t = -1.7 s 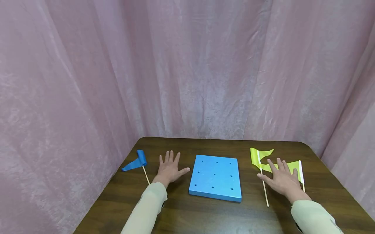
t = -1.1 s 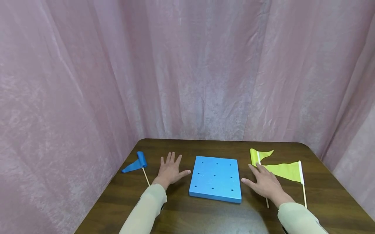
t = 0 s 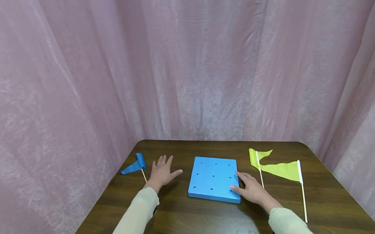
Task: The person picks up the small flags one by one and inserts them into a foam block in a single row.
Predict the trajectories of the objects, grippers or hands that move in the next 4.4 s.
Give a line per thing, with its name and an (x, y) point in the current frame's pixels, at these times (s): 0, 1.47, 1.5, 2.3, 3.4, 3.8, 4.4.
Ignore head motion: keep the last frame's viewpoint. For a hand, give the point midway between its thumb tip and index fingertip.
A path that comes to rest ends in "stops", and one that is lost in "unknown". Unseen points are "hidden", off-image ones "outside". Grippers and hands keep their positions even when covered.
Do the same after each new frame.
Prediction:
left hand: (175, 163) (149, 159) (149, 159) (145, 170) (144, 179) stops

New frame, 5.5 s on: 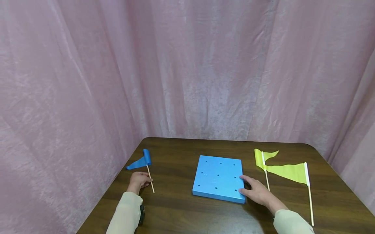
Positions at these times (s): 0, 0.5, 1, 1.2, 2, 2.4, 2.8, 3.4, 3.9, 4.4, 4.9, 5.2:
blue pennant flag on a stick: (147, 165) (147, 165) (148, 165) (148, 164) (160, 158) (164, 150) (172, 145) (179, 140) (185, 141) (188, 142) (194, 145) (195, 148)
left hand: (149, 178) (149, 178) (148, 179) (148, 179) (158, 172) (162, 165) (169, 161) (177, 158) (182, 159) (188, 161) (194, 164) (195, 166)

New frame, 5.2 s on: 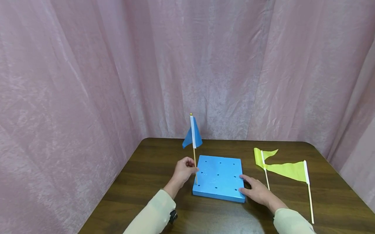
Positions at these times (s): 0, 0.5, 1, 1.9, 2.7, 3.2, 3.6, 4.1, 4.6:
blue pennant flag on a stick: (195, 148) (197, 150) (198, 153) (198, 157) stops
left hand: (195, 166) (197, 169) (198, 171) (198, 175) (198, 174) (194, 175) (194, 181) stops

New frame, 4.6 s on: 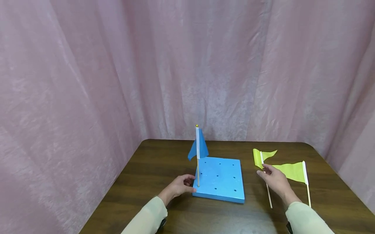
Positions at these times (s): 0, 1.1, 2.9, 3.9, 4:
right hand: (257, 168) (264, 178) (264, 186) unknown

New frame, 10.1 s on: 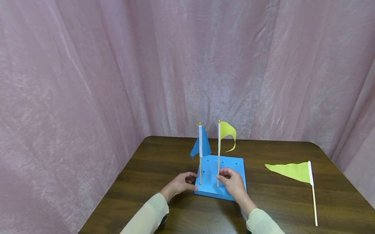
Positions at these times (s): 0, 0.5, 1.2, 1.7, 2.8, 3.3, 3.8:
right hand: (216, 174) (217, 172) (229, 170) (248, 167) (296, 174) (310, 184) (310, 194)

